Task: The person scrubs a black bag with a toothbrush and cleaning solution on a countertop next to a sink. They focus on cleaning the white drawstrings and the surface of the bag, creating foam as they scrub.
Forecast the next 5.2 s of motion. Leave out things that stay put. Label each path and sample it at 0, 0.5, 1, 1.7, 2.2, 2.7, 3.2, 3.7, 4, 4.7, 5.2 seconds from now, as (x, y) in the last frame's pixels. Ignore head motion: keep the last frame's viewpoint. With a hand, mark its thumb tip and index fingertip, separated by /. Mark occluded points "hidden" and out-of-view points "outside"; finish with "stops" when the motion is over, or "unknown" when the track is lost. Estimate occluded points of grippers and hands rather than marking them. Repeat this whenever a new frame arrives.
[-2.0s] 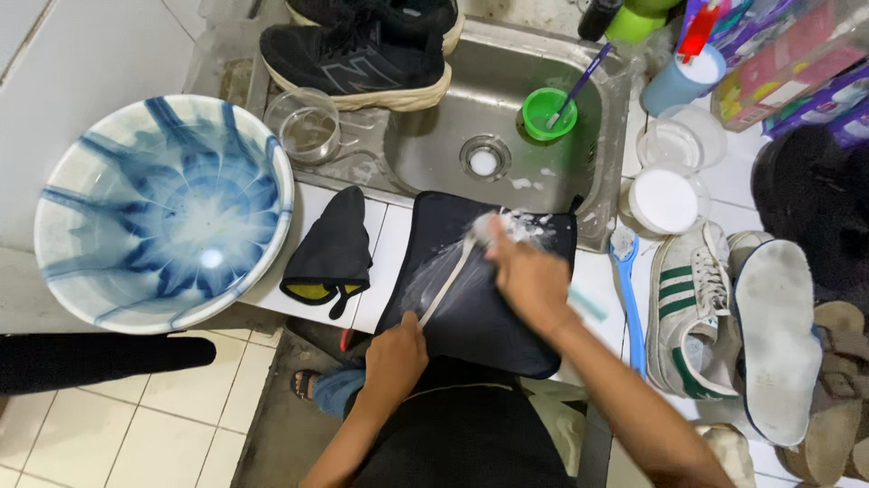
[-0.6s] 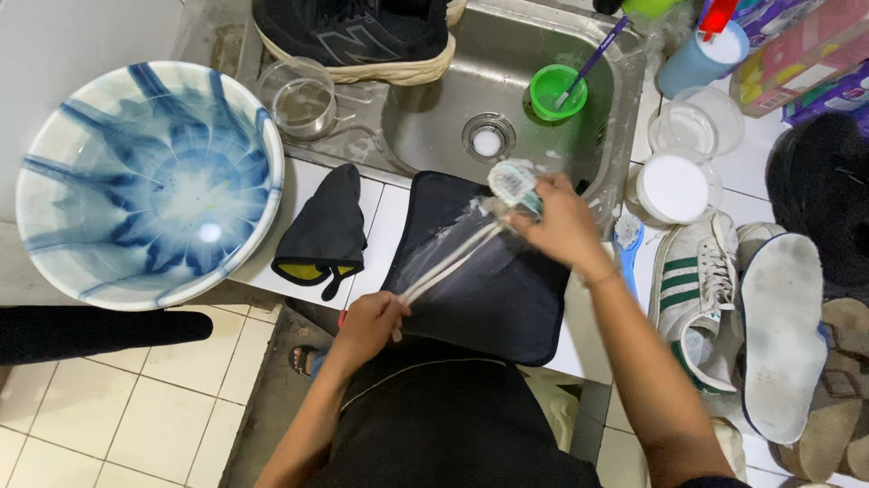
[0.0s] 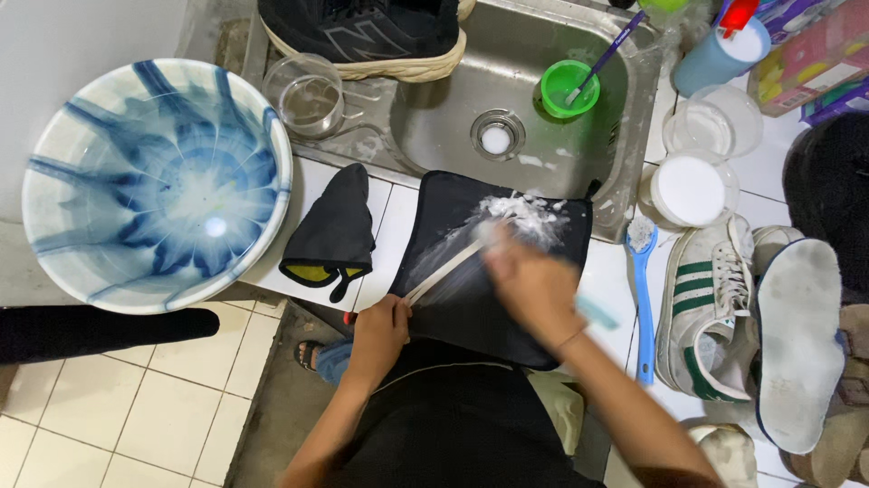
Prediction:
mint-green scrub brush with white bristles: (546, 278) (509, 292) (511, 291) (502, 280) (529, 253) (547, 251) (489, 320) (494, 311) (521, 283) (570, 265) (563, 274)
off-white shoelace: (447, 268) (442, 271) (454, 245) (460, 242) (450, 270) (470, 273) (483, 259) (471, 261) (450, 281) (459, 280) (482, 270)
left hand: (401, 302)/(408, 320) (404, 302)/(407, 320) (401, 302)/(405, 319) (404, 308)/(405, 321) (443, 313)/(416, 319) (444, 269)/(440, 262) (422, 303)/(416, 306) (413, 308)/(413, 308) (414, 310)/(413, 309) (405, 314)/(402, 317) (449, 282)/(440, 273)
right hand: (487, 257)/(496, 234) (454, 279)/(461, 264) (462, 280)/(467, 263) (452, 278)/(450, 256) (487, 239)/(515, 232) (521, 228)/(527, 228) (431, 313)/(424, 283) (440, 306)/(436, 282) (460, 267)/(464, 243) (518, 241)/(526, 211) (570, 225)/(580, 210)

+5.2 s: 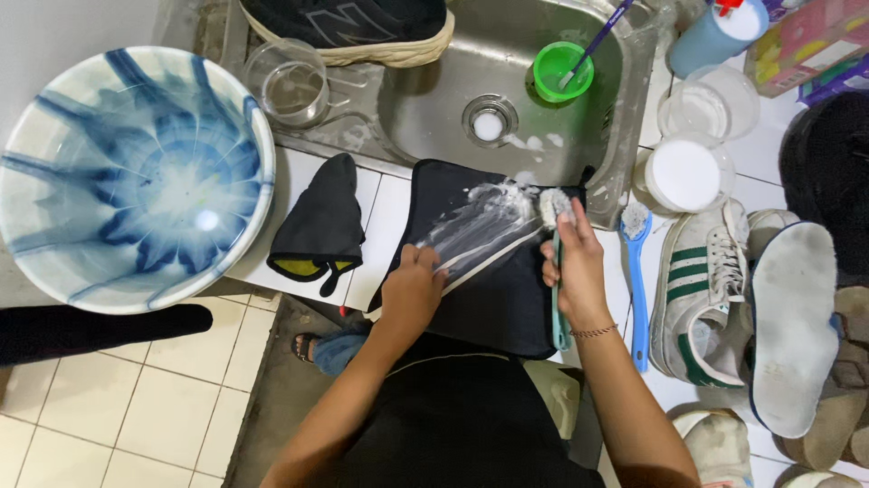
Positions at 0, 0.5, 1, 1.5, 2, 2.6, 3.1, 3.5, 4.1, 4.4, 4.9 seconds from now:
mint-green scrub brush with white bristles: (558, 264) (502, 303) (526, 281) (557, 253) (565, 240) (564, 245) (525, 232) (604, 218) (490, 303) (546, 289) (571, 275)
off-white shoelace: (475, 262) (478, 249) (451, 267) (455, 263) (462, 253) (458, 253) (451, 252) (481, 255) (477, 260) (464, 270) (468, 264)
left hand: (443, 274)/(433, 266) (410, 291)/(402, 280) (412, 290)/(407, 290) (410, 291)/(405, 292) (413, 292)/(406, 293) (415, 289)/(408, 285) (409, 284)/(407, 276) (395, 282)/(399, 274) (406, 296)/(407, 285) (402, 305)/(403, 304) (402, 306)/(402, 309)
right hand: (564, 215)/(574, 199) (444, 290)/(445, 255) (469, 254)/(474, 231) (504, 229)/(511, 198) (528, 212)/(539, 187) (521, 212)/(529, 183) (502, 219)/(512, 212) (578, 209)/(576, 190) (435, 292)/(440, 253) (500, 267)/(497, 247) (516, 252)/(526, 245)

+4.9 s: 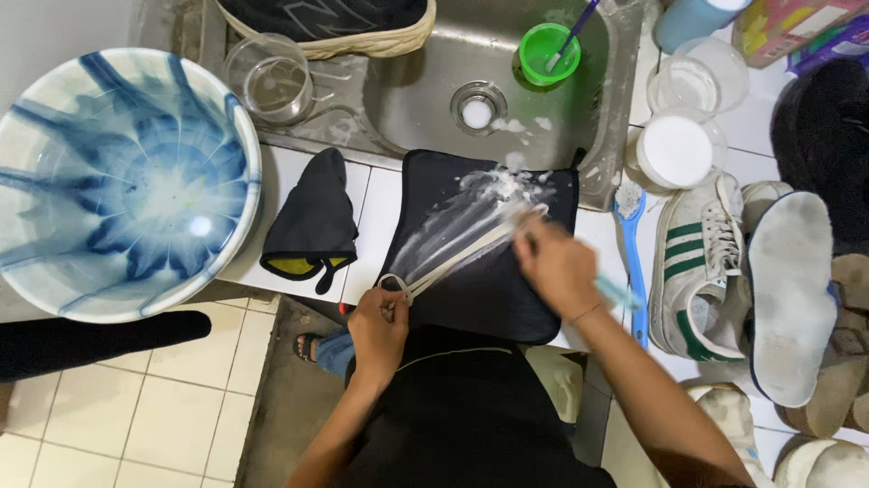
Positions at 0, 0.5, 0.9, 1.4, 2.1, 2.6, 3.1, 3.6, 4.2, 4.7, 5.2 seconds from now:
mint-green scrub brush with white bristles: (569, 259) (578, 262) (545, 267) (563, 250) (500, 296) (523, 284) (524, 266) (555, 245) (494, 304) (493, 294) (545, 214)
off-white shoelace: (464, 253) (464, 256) (442, 275) (458, 257) (470, 242) (431, 265) (455, 256) (454, 256) (476, 236) (468, 239) (465, 242)
left hand: (400, 299)/(401, 302) (401, 299)/(402, 303) (398, 297)/(398, 307) (411, 295)/(408, 298) (418, 299)/(415, 300) (416, 297)/(411, 306) (406, 298)/(403, 300) (412, 301)/(409, 295) (409, 299)/(409, 299) (408, 299)/(408, 298) (437, 286)/(424, 278)
right hand: (513, 239)/(522, 231) (527, 239)/(534, 215) (521, 233)/(523, 237) (533, 233)/(555, 236) (439, 291)/(466, 278) (469, 287)/(488, 276) (472, 245)/(489, 212) (495, 224)/(498, 189) (442, 306)/(420, 269) (430, 294)/(419, 267) (507, 203)/(549, 165)

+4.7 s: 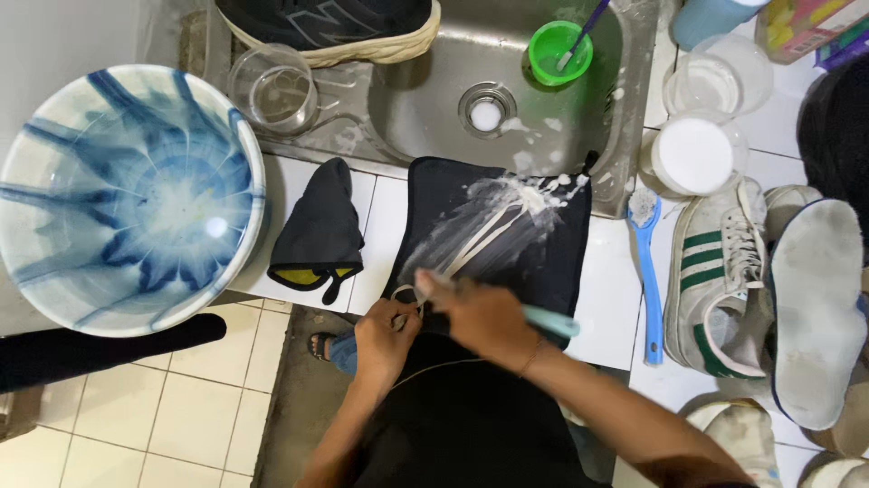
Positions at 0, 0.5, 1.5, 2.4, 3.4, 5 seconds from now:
mint-green scrub brush with white bristles: (497, 306) (550, 223) (547, 243) (555, 252) (524, 251) (577, 198)
off-white shoelace: (472, 248) (469, 253) (472, 261) (457, 266) (460, 278) (578, 1)
left hand: (412, 309)/(412, 308) (441, 297)/(427, 290) (439, 280)/(451, 292) (425, 283)/(436, 298) (433, 313)/(434, 325) unknown
right hand: (433, 307)/(422, 279) (511, 213)/(555, 172) (511, 222)/(531, 198) (487, 240)/(495, 214) (487, 243)/(496, 218) (548, 170)/(556, 159)

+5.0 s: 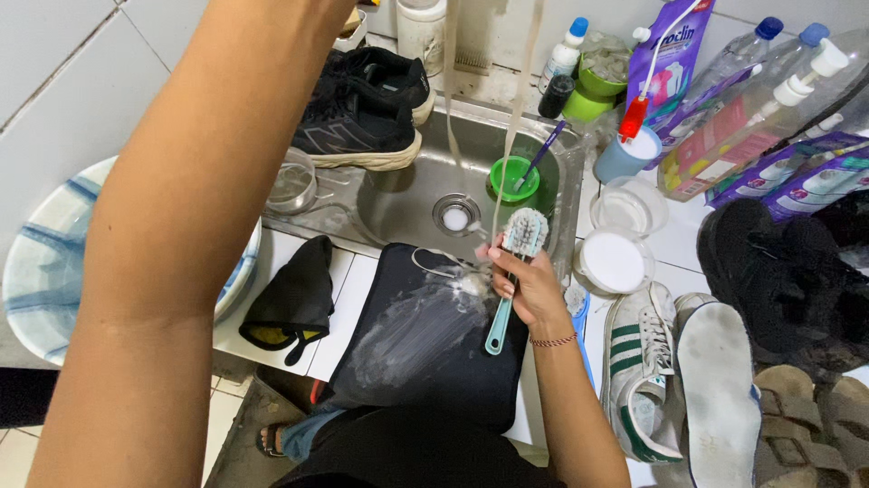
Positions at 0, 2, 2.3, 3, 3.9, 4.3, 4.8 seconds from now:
mint-green scrub brush with white bristles: (512, 278) (549, 261) (536, 275) (566, 234) (541, 220) (517, 216) (443, 267)
off-white shoelace: (508, 142) (510, 133) (493, 132) (400, 128) (472, 254) (444, 246) (416, 317)
right hand: (490, 254)/(496, 246) (544, 217)/(547, 213) (527, 234)/(530, 230) (544, 208)/(543, 214) (487, 206)/(492, 211) (462, 201)/(468, 207) (376, 266)/(396, 245)

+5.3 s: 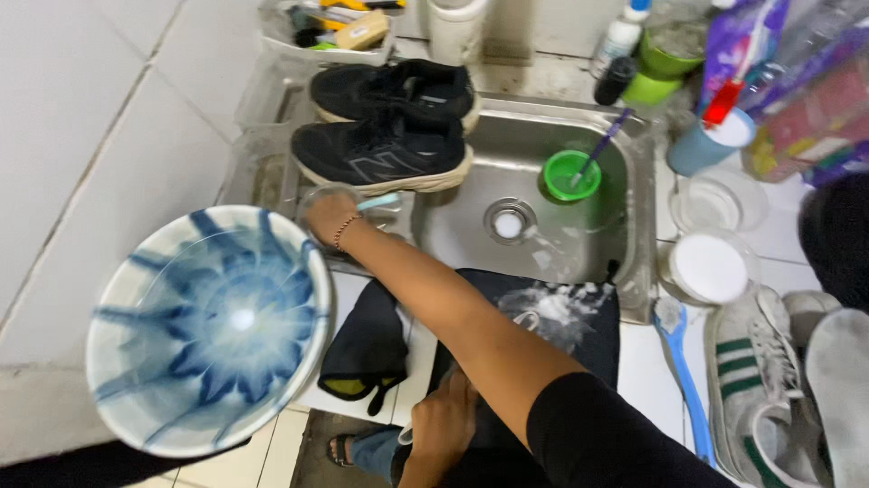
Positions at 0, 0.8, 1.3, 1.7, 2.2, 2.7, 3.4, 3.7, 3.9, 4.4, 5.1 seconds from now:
mint-green scrub brush with white bristles: (350, 207) (538, 404) (564, 375) (569, 369) (575, 354) (609, 348) (572, 334) (539, 423) (589, 363) (594, 357) (563, 353)
off-white shoelace: (448, 377) (496, 352) (483, 368) (484, 362) (492, 360) (493, 362) (497, 362) (501, 359) (491, 361) (492, 368) (489, 368)
left hand: (475, 389)/(463, 372) (459, 401)/(451, 414) (461, 398)/(456, 422) (461, 397)/(458, 420) (465, 402)/(460, 427) (469, 402)/(461, 427) (461, 409)/(460, 398) (460, 409)/(458, 410) (457, 409)/(457, 417) (454, 411)/(456, 425) (455, 411)/(457, 427)
right hand: (320, 216)/(321, 223) (488, 396)/(474, 367) (506, 366)/(494, 336) (510, 364)/(504, 330) (523, 347)/(524, 318) (555, 321)/(563, 297) (537, 325)/(545, 307) (481, 412)/(478, 384) (528, 360)/(522, 331) (530, 345)/(528, 316) (511, 345)/(547, 337)

